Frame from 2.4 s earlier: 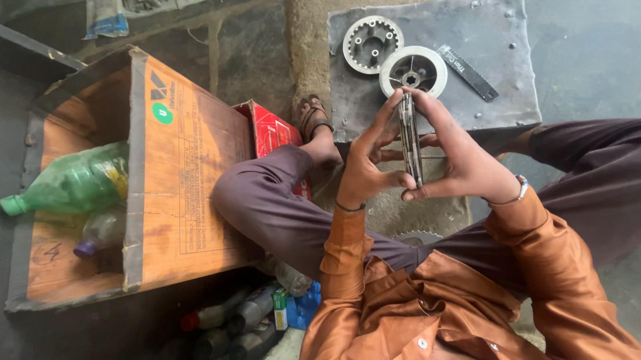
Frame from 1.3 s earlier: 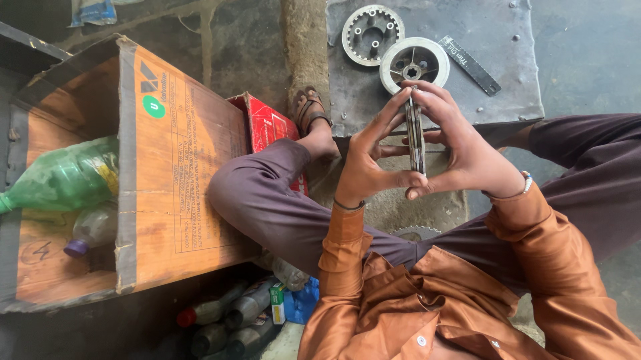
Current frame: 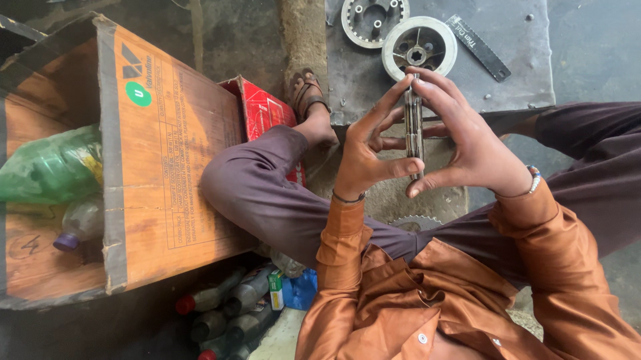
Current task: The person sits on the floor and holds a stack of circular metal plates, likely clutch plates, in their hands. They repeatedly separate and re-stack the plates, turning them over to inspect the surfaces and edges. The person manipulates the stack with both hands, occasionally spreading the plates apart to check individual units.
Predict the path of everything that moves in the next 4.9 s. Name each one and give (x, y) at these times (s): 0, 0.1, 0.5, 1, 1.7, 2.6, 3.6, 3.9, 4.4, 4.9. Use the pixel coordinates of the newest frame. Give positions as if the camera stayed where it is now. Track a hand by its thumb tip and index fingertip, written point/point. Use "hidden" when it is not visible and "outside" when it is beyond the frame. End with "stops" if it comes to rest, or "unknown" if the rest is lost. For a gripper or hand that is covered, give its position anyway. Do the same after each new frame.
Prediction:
stack of clutch plates: (414, 128) (414, 128) (413, 127) (417, 132) (416, 128) (416, 130) (392, 117) stops
left hand: (421, 166)/(403, 80) (421, 167)/(404, 80) (420, 165)/(404, 82) (425, 171)/(407, 84) (426, 171)/(408, 88) (425, 170)/(408, 92) (409, 142)/(372, 78) (410, 145)/(369, 78) (411, 154)/(375, 82) (417, 153)/(377, 81)
right hand: (412, 198)/(412, 81) (412, 196)/(412, 81) (411, 196)/(412, 89) (414, 191)/(417, 95) (411, 197)/(412, 95) (413, 200)/(415, 96) (407, 176)/(404, 144) (413, 168)/(409, 145) (412, 178)/(406, 155) (410, 181)/(409, 151)

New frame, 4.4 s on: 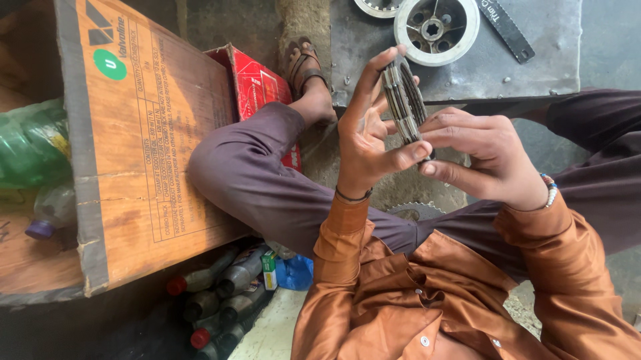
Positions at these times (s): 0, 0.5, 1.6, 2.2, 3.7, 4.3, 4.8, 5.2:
stack of clutch plates: (406, 103) (406, 101) (410, 94) (481, 58) (565, 44) (426, 86) stops
thin toothed steel ring plate: hidden hidden hidden (360, 81) (372, 61) (366, 69) stops
left hand: (423, 147)/(386, 59) (430, 145)/(390, 58) (432, 129)/(382, 53) (389, 108)/(340, 45) (389, 67)/(352, 21) (432, 127)/(430, 100) stops
right hand: (422, 174)/(418, 148) (419, 177)/(420, 143) (430, 151)/(424, 123) (499, 108)/(486, 97) (580, 78)/(569, 61) (434, 151)/(426, 121) stops

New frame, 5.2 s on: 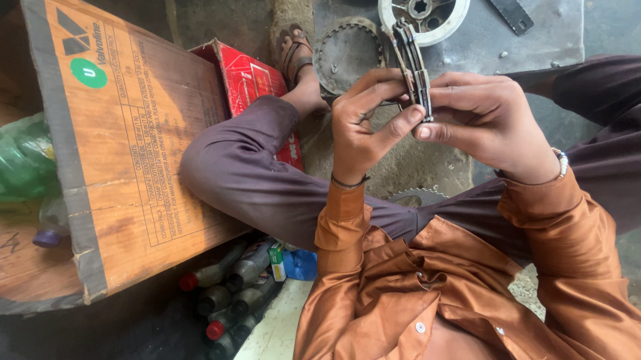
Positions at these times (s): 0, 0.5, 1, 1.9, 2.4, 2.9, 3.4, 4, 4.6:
left hand: (418, 110)/(415, 89) (419, 106)/(415, 90) (412, 106)/(409, 87) (405, 99)/(405, 88) (414, 100)/(412, 87) (416, 98)/(415, 84) (405, 93)/(409, 81) (403, 96)/(407, 77) (412, 94)/(415, 83)
right hand: (420, 137)/(414, 106) (420, 138)/(412, 103) (420, 131)/(410, 100) (421, 124)/(416, 89) (418, 126)/(411, 89) (415, 127)/(409, 91) stops

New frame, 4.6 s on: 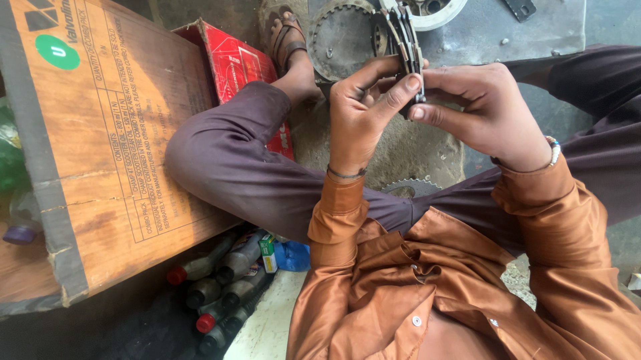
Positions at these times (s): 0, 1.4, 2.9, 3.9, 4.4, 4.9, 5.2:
stack of clutch plates: (405, 50) (411, 46) (396, 43) (402, 30) (415, 26) (438, 17) (449, 16)
left hand: (414, 81)/(417, 68) (416, 94)/(421, 61) (417, 84)/(408, 62) (410, 95)/(415, 64) (430, 100)/(426, 69) (434, 100)/(437, 68) (442, 101)/(447, 68)
right hand: (412, 116)/(409, 81) (412, 112)/(414, 87) (407, 121)/(407, 86) (415, 103)/(415, 72) (443, 97)/(431, 58) (450, 85)/(441, 46) (458, 81)/(444, 50)

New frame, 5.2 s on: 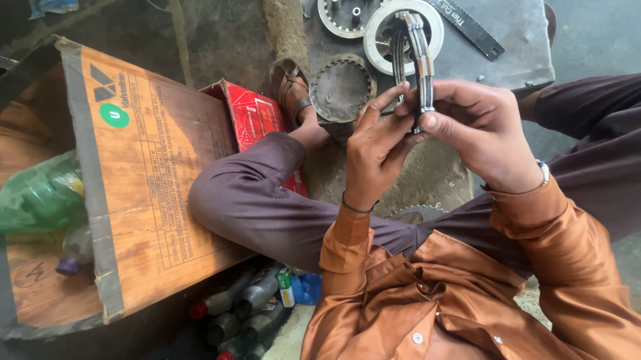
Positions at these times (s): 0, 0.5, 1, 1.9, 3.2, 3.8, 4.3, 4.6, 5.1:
stack of clutch plates: (413, 70) (412, 65) (364, 103) (376, 73) (375, 92) (360, 97) (351, 92) (365, 88) (400, 81)
left hand: (421, 134)/(419, 108) (409, 144)/(393, 100) (369, 137)/(377, 115) (399, 132)/(388, 108) (371, 141)/(366, 108) (373, 137)/(369, 111) (373, 127)/(371, 108) (379, 125)/(378, 107) (405, 137)/(398, 112)
right hand: (424, 119)/(411, 96) (412, 130)/(406, 105) (382, 160)/(376, 133) (410, 111)/(404, 89) (391, 155)/(386, 126) (384, 156)/(372, 124) (385, 142)/(378, 117) (395, 121)/(391, 96) (420, 111)/(402, 88)

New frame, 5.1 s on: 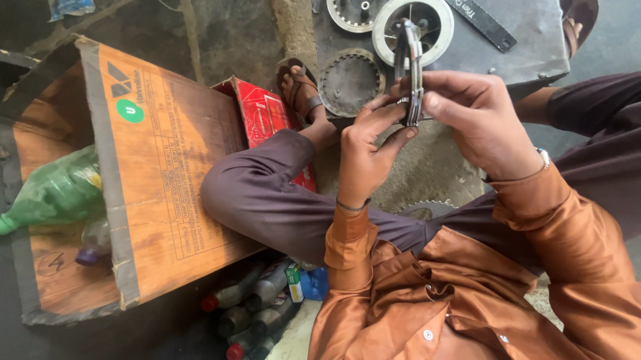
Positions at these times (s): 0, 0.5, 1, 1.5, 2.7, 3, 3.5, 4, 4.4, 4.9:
stack of clutch plates: (409, 72) (412, 57) (379, 85) (365, 92) (405, 68) (415, 68) (417, 65) (381, 87) (373, 95) (371, 79)
left hand: (413, 129)/(407, 104) (409, 125)/(397, 95) (372, 119)/(374, 92) (388, 134)/(383, 114) (413, 132)/(410, 110) (417, 131)/(417, 110) (412, 130)/(408, 98) (384, 134)/(381, 101) (393, 147)/(385, 108) (404, 136)/(396, 111)
right hand: (428, 101)/(410, 79) (414, 116)/(406, 90) (392, 148)/(384, 116) (391, 154)/(378, 117) (420, 121)/(404, 86) (421, 123)/(413, 89) (414, 132)/(410, 105) (395, 155)/(394, 125) (399, 155)/(384, 123) (403, 133)/(393, 110)

